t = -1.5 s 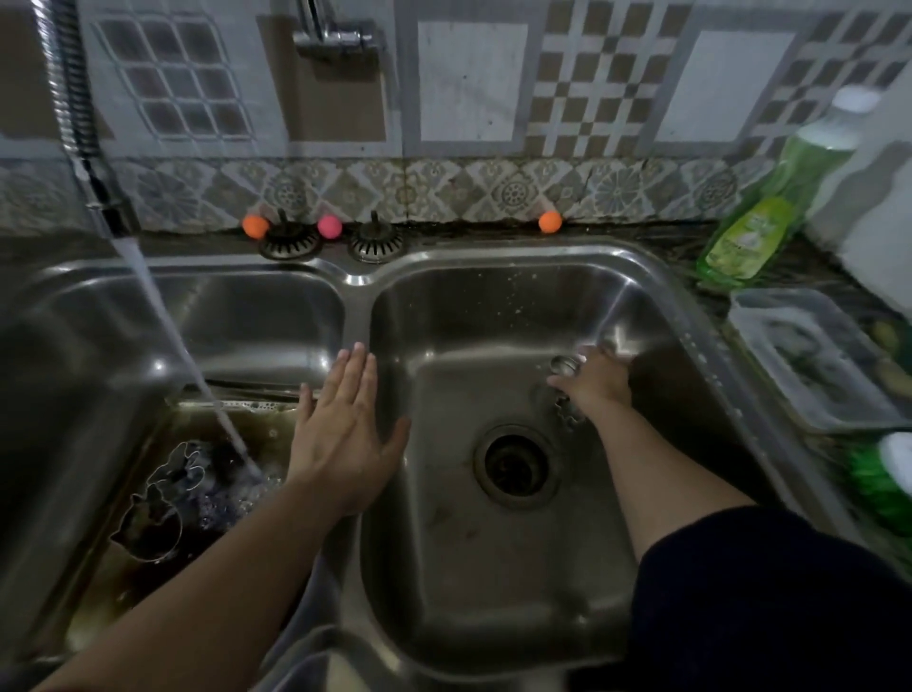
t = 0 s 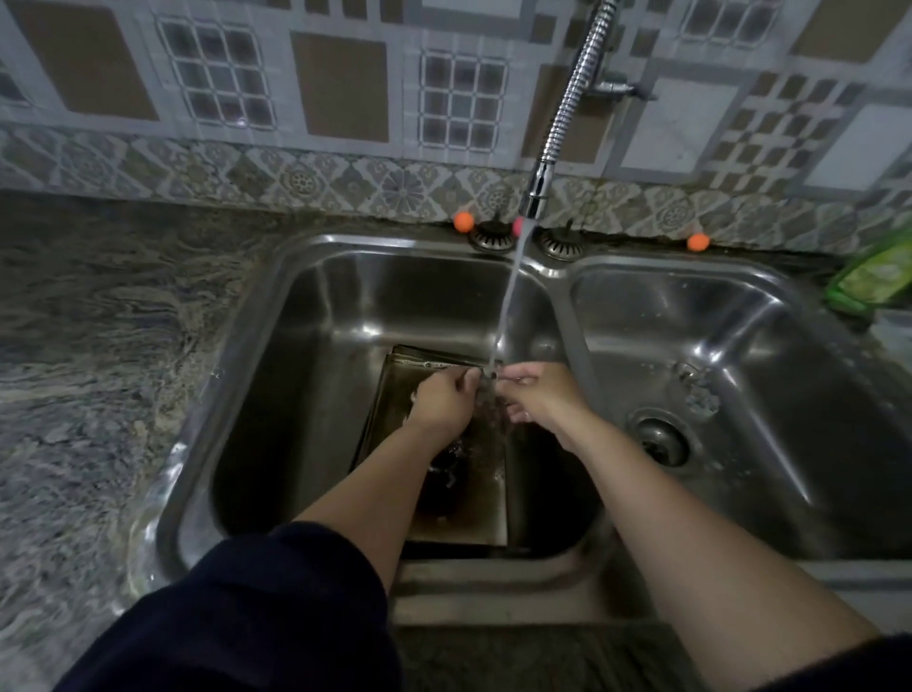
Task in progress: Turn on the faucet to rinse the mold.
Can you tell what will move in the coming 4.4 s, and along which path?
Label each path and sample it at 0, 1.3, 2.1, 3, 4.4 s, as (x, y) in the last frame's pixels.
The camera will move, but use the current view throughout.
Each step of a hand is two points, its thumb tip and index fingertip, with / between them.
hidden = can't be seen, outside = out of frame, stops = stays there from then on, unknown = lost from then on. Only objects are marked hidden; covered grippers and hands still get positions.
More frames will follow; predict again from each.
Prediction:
metal cookie cutter: (487, 381) (562, 341) (710, 382) hidden hidden
metal cookie cutter: (419, 429) (419, 429) (419, 429) (419, 429) (492, 376)
left hand: (475, 368)/(479, 379) (553, 364)/(548, 322) (613, 365)/(572, 317) (553, 391)/(529, 358) (484, 358)/(479, 353)
right hand: (494, 383)/(493, 371) (548, 338)/(551, 319) (712, 392)/(698, 374) (575, 374)/(567, 350) (495, 368)/(489, 371)

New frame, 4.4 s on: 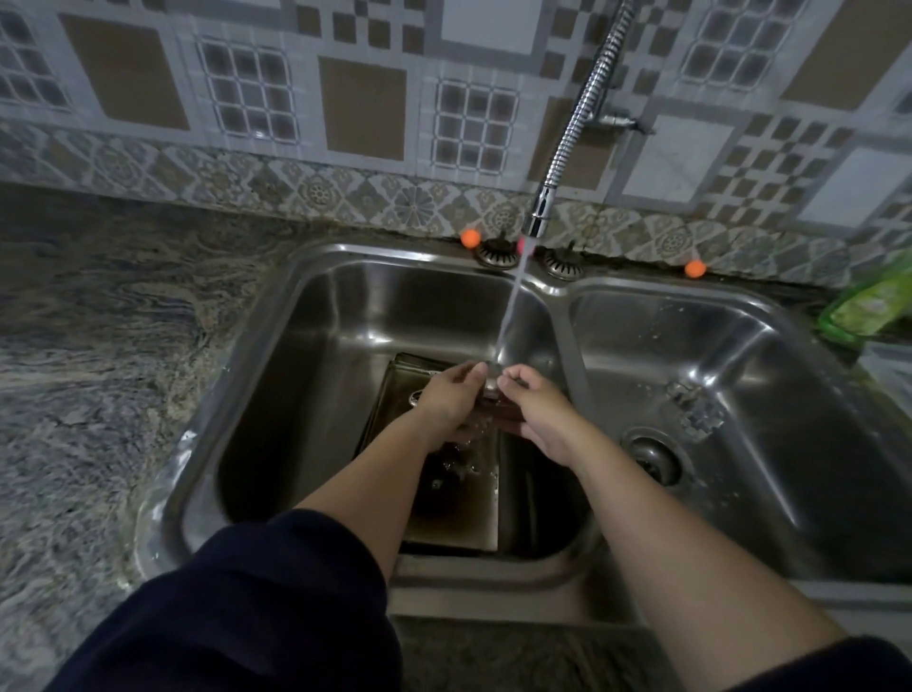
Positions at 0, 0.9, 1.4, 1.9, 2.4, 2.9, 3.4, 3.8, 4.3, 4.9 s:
metal cookie cutter: (490, 385) (499, 380) (553, 357) (715, 428) (717, 411) hidden hidden hidden hidden hidden
metal cookie cutter: (419, 398) (419, 398) (419, 398) (419, 398) (419, 398) (419, 398) (419, 398) (419, 398) (488, 399) (475, 403)
left hand: (484, 367)/(479, 363) (479, 368)/(494, 359) (524, 356)/(527, 341) (616, 399)/(578, 345) (604, 395)/(580, 339) (606, 395)/(579, 342) (470, 421)/(470, 397) (406, 434)/(424, 427) (477, 383)/(482, 379) (455, 380)/(463, 374)
right hand: (493, 378)/(488, 380) (503, 365)/(498, 367) (544, 376)/(566, 319) (694, 449)/(714, 413) (706, 431)/(729, 399) (711, 413)/(710, 379) (502, 409)/(495, 379) (429, 435)/(435, 425) (489, 394)/(484, 390) (480, 402)/(481, 389)

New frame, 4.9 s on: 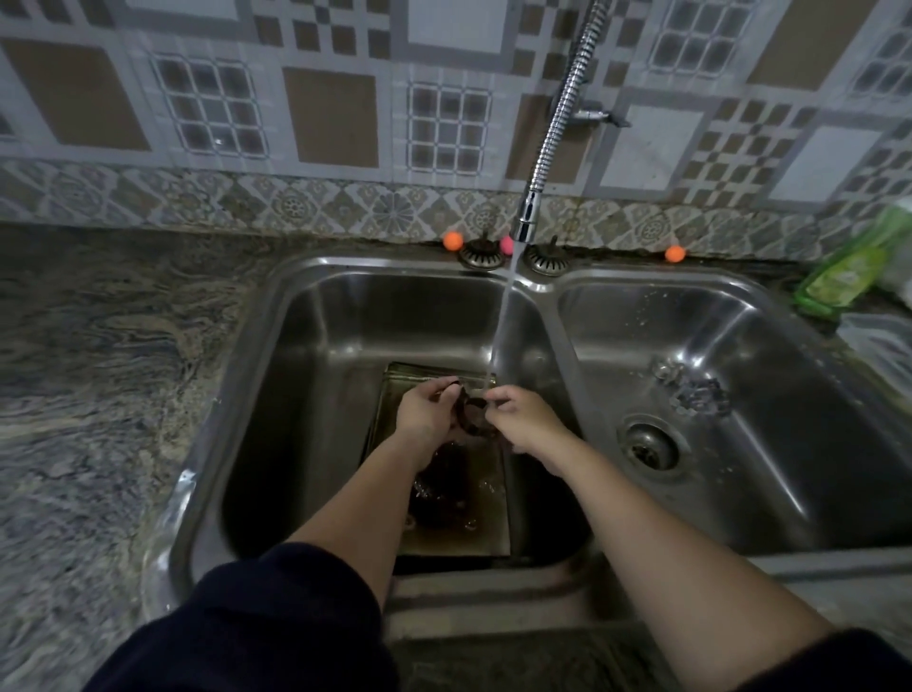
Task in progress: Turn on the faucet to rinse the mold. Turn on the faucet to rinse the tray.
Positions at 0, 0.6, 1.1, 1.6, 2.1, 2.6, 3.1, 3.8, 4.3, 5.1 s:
metal cookie cutter: (475, 408) (497, 385) (616, 373) (718, 373) (703, 367) hidden hidden hidden hidden hidden
stained rectangular metal baking tray: (445, 464) (445, 464) (445, 464) (445, 464) (445, 464) (445, 464) (445, 464) (445, 464) (435, 453) (484, 403)
left hand: (453, 388)/(460, 381) (473, 363)/(483, 345) (586, 377)/(578, 349) (615, 380)/(571, 334) (612, 375)/(570, 332) (607, 380)/(572, 341) (419, 439)/(404, 407) (420, 469)/(396, 414) (432, 463)/(397, 412) (481, 373)/(470, 335)
right hand: (480, 408)/(479, 394) (511, 369)/(491, 384) (607, 394)/(613, 368) (721, 387)/(722, 381) (702, 370)/(716, 353) (654, 372)/(661, 350) (465, 459)/(481, 412) (460, 434)/(484, 400) (479, 431)/(479, 403) (513, 354)/(546, 318)

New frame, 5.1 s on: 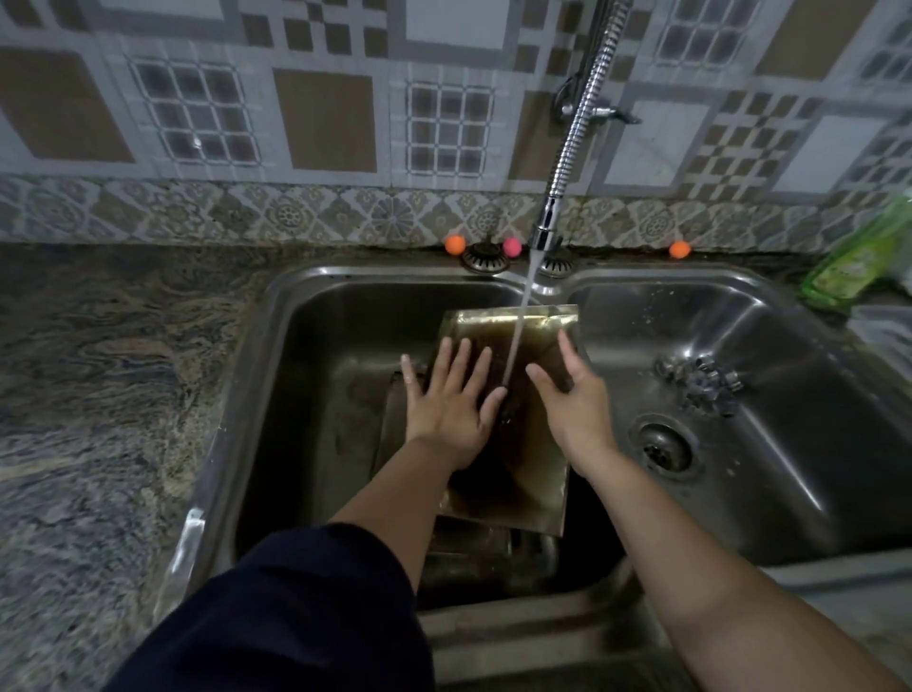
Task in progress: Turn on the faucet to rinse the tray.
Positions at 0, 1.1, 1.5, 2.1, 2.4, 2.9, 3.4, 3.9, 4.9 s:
stained rectangular metal baking tray: (503, 418) (525, 387) (528, 391) (586, 317) (713, 236) (786, 357) (677, 449) (663, 440) (663, 440)
left hand: (496, 385)/(481, 345) (559, 359)/(560, 309) (514, 271)/(501, 244) (560, 378)/(566, 303) (597, 299)/(652, 202) (718, 359)/(691, 312) (646, 422)/(602, 373) (647, 418)/(599, 371) (412, 456)/(388, 417)
right hand: (529, 365)/(561, 325) (556, 261)/(599, 243) (573, 259)/(612, 222) (705, 197)/(700, 216) (775, 139)/(799, 121) (759, 341)/(795, 305) (672, 442)/(695, 395) (658, 455)/(681, 400) (472, 469)/(492, 417)

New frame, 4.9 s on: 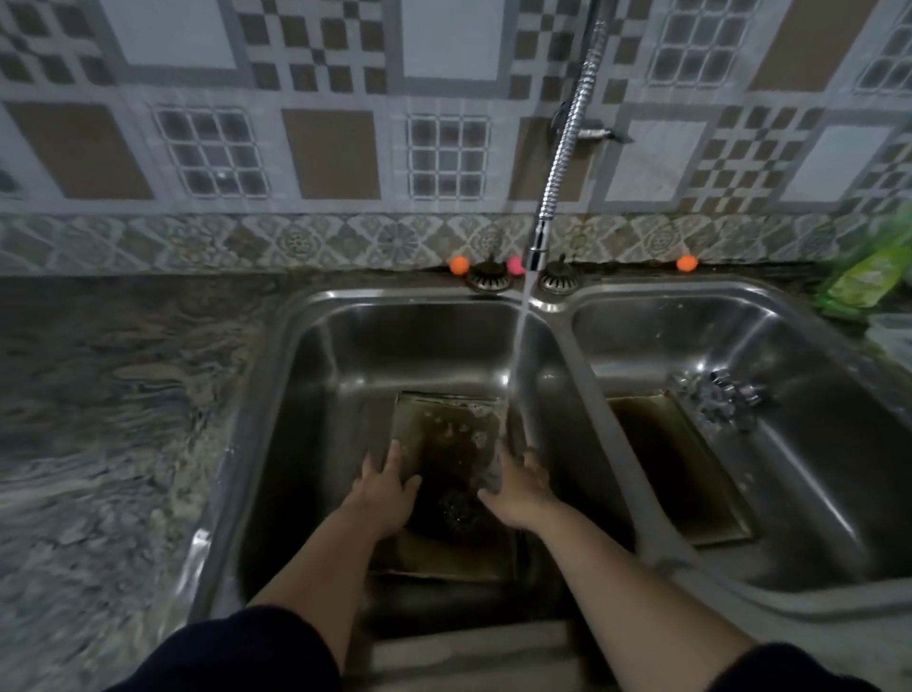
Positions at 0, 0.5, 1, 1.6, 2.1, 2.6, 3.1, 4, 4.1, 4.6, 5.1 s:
stained rectangular metal baking tray: (449, 485) (449, 485) (452, 480) (464, 433) (498, 421) (507, 386) (533, 392) (593, 323) (607, 315) (760, 255) (711, 434)
left hand: (418, 476)/(394, 437) (433, 482)/(402, 446) (424, 460)/(402, 429) (418, 407)/(402, 370) (429, 413)/(405, 378) (451, 374)/(424, 337) (547, 422)/(541, 362) (568, 396)/(549, 328) (583, 394)/(593, 320) (686, 307)/(673, 229) (646, 447)/(604, 392)
right hand: (478, 488)/(498, 435) (474, 485)/(501, 441) (477, 482)/(491, 469) (447, 386)/(449, 355) (523, 383)/(538, 334) (529, 364)/(552, 328) (528, 300)/(570, 299) (652, 234)/(654, 246) (666, 229)/(677, 235) (764, 259)/(790, 222) (720, 434)/(745, 386)

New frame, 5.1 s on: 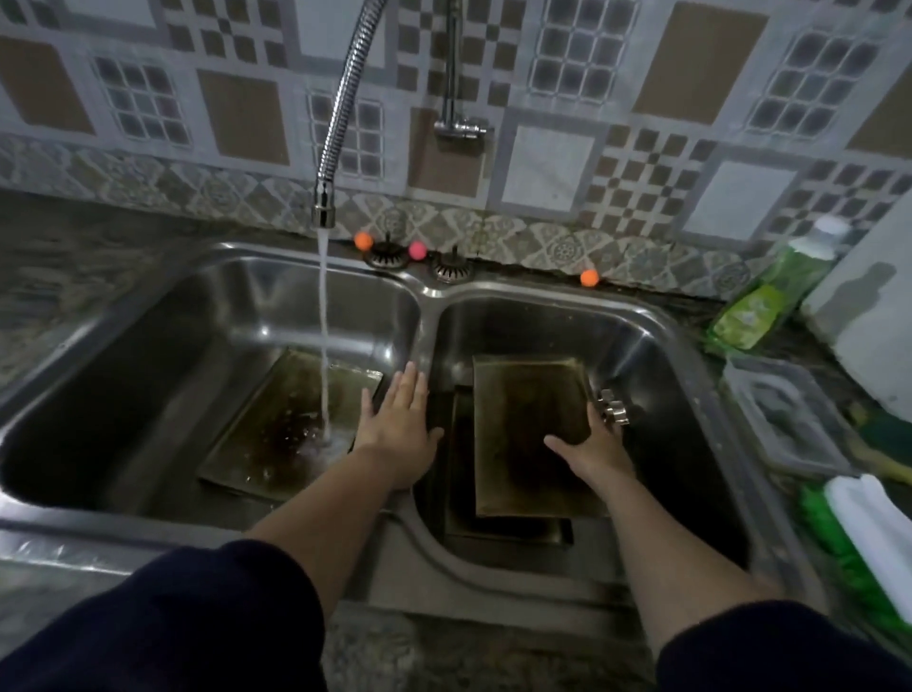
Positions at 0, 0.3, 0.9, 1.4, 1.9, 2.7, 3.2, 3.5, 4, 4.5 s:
stained rectangular metal baking tray: (536, 435) (508, 460) stops
stained rectangular metal baking tray: (289, 425) (289, 425) (289, 425) (289, 425) (289, 425) (286, 411) (281, 386) (290, 394) (312, 334) (320, 356)
left hand: (441, 424)/(422, 368) (439, 413)/(421, 363) (444, 412)/(425, 367) (264, 401)/(261, 375) (253, 416)/(245, 383) (251, 377)/(265, 349) (241, 345)/(254, 312) (216, 353)/(233, 327) (272, 367)/(280, 307) (332, 267)/(354, 247)
right hand: (545, 436)/(593, 399) (521, 466)/(565, 427) (484, 412)/(517, 371) (297, 409)/(317, 373) (310, 437)/(352, 390) (286, 417)/(322, 390) (323, 358)/(348, 336) (326, 368)/(366, 335) (300, 255)/(381, 264) (332, 253)/(382, 234)

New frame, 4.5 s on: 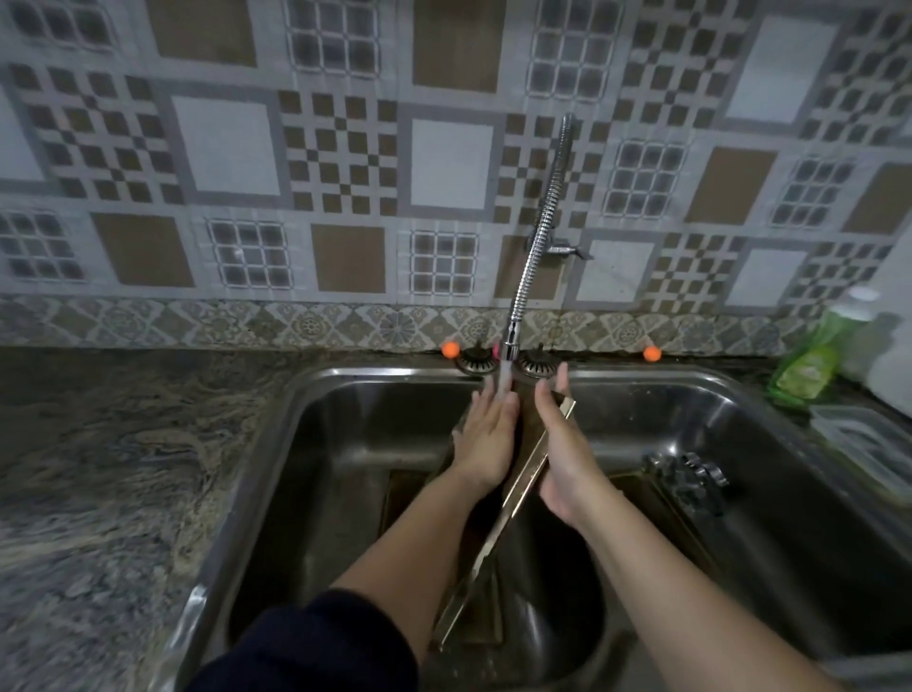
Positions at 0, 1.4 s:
stained rectangular metal baking tray: (510, 478) (694, 450)
left hand: (511, 391)/(510, 368) (642, 464)/(607, 419)
right hand: (532, 383)/(556, 356) (702, 438)/(740, 387)

